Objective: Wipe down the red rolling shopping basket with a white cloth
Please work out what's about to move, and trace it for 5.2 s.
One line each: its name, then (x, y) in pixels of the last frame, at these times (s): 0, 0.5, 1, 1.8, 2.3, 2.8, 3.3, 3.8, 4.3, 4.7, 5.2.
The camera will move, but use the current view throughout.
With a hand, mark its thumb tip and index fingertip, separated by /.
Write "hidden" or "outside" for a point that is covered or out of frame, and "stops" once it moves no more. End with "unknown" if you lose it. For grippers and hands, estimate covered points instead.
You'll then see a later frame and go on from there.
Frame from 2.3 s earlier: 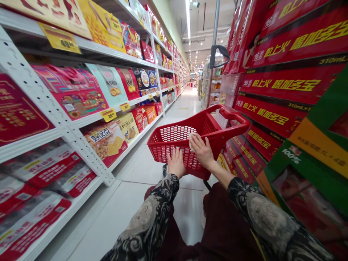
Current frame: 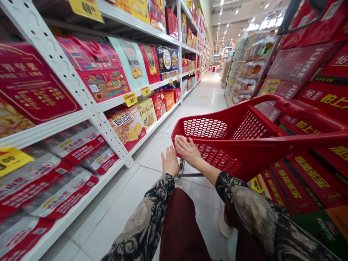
white cloth: (178, 141) (185, 150) (205, 154) (235, 143) (266, 144) (252, 161) (228, 162) (214, 155) (201, 147) (191, 141) (181, 147)
left hand: (175, 162)/(175, 148) (182, 161)/(181, 146) (195, 166)/(196, 150) (223, 167)/(223, 149) (234, 168)/(233, 150) (235, 170)/(235, 152) (219, 170)/(219, 152) (205, 164)/(204, 149) (195, 161)/(195, 146) (186, 159)/(187, 145) (177, 161)/(177, 147)
right hand: (181, 152)/(176, 145) (189, 159)/(183, 153) (208, 163)/(201, 156) (237, 156)/(229, 146) (267, 157)/(260, 143) (258, 171)/(246, 159) (233, 168)/(224, 159) (218, 165)/(210, 157) (206, 157)/(198, 150) (195, 152)/(188, 145) (185, 156)/(179, 150)

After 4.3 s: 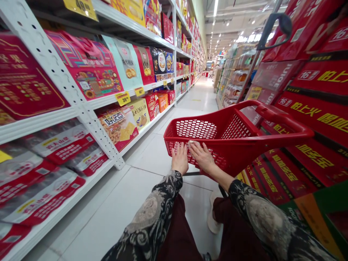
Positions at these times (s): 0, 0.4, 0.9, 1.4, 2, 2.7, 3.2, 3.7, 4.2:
white cloth: (191, 146) (182, 140) (173, 146) (177, 150) (197, 153) (221, 141) (237, 148) (258, 149) (274, 129)
left hand: (185, 159)/(185, 145) (177, 157)/(178, 144) (168, 159)/(169, 146) (170, 160)/(170, 146) (188, 162)/(190, 147) (208, 159)/(209, 146) (222, 162)/(224, 148) (204, 152)/(204, 137) (198, 157)/(199, 141)
right hand: (195, 155)/(188, 148) (185, 151)/(179, 144) (176, 154)/(171, 148) (181, 157)/(175, 151) (200, 161)/(194, 154) (221, 152)/(216, 143) (242, 158)/(234, 148) (261, 160)/(255, 147) (277, 136)/(271, 124)

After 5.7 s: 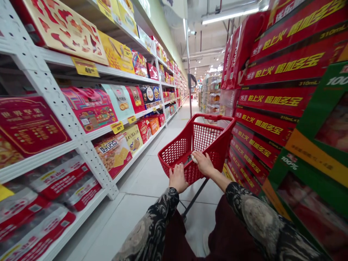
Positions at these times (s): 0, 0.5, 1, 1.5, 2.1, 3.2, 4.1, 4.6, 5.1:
white cloth: (194, 157) (206, 156) (210, 163) (201, 168) (185, 167) (189, 169) (198, 169) (196, 169) (194, 169)
left hand: (187, 183)/(183, 165) (183, 181)/(182, 165) (187, 179)/(185, 163) (186, 182)/(185, 164) (175, 181)/(174, 165) (176, 185)/(172, 168) (181, 183)/(180, 167) (184, 185)/(185, 169) (184, 185)/(185, 168)
right hand: (200, 162)/(192, 154) (210, 160)/(202, 154) (216, 169)/(205, 162) (207, 175)/(198, 166) (190, 173)/(183, 164) (192, 176)/(185, 166) (204, 177)/(197, 167) (202, 177)/(195, 167) (199, 177)/(192, 168)

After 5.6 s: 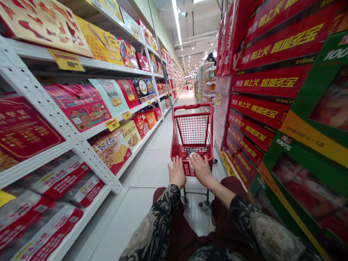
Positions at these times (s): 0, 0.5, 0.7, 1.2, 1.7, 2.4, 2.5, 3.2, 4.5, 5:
white cloth: (192, 158) (197, 154) (194, 153) (192, 153) (195, 152) (180, 167) (181, 167) (190, 163) (188, 156) (178, 160)
left hand: (182, 174)/(181, 158) (180, 171)/(180, 155) (178, 171)/(178, 155) (179, 172)/(179, 154) (176, 171)/(174, 155) (174, 181)/(173, 166) (174, 182)/(173, 166) (182, 179)/(182, 164) (184, 173)/(183, 159) (176, 175)/(175, 163)
right hand: (196, 165)/(190, 157) (201, 159)/(195, 152) (198, 157)/(192, 151) (195, 157)/(190, 151) (200, 157)/(194, 150) (183, 174)/(177, 169) (184, 174)/(178, 169) (195, 171)/(188, 163) (193, 165)/(186, 158) (184, 169)/(177, 163)

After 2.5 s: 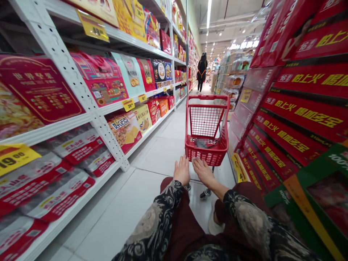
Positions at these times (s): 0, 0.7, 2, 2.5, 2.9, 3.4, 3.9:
white cloth: (194, 160) (207, 158) (205, 151) (194, 153) (196, 162) (205, 163) (216, 164)
left hand: (186, 174)/(187, 158) (196, 173)/(197, 158) (199, 167)/(199, 153) (189, 168)/(189, 155) (190, 168)/(189, 154) (199, 169)/(200, 156) (209, 170)/(211, 156)
right hand: (197, 168)/(191, 162) (210, 167)/(204, 159) (209, 161)/(203, 153) (198, 163)/(192, 156) (199, 168)/(193, 163) (209, 170)/(202, 163) (222, 172)/(213, 164)

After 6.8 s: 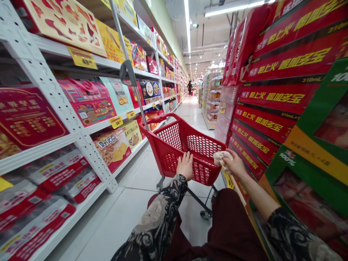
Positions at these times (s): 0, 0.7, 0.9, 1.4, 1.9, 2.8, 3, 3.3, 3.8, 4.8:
red rolling shopping basket: (185, 150) (188, 151) (190, 152) (191, 152) (192, 152) (193, 153) (192, 153) (193, 154) (193, 153) (192, 150)
white cloth: (221, 158) (219, 165) (225, 163) (224, 160) (205, 155) (191, 151) (198, 155) (169, 142) (174, 144) (199, 155)
left hand: (192, 173)/(192, 155) (199, 170)/(201, 156) (188, 166)/(189, 152) (182, 162)/(183, 150) (189, 160)/(189, 147) (192, 155)/(193, 149) (196, 157)/(198, 152) (170, 145)/(171, 140) (174, 148)/(176, 143) (199, 163)/(198, 150)
right hand: (223, 159)/(223, 152) (223, 168)/(218, 160) (226, 166)/(223, 157) (225, 165)/(223, 158) (206, 159)/(207, 148) (212, 169)/(210, 158) (210, 168)/(207, 159) (211, 169)/(208, 159) (213, 167)/(209, 159) (199, 161)/(198, 150)

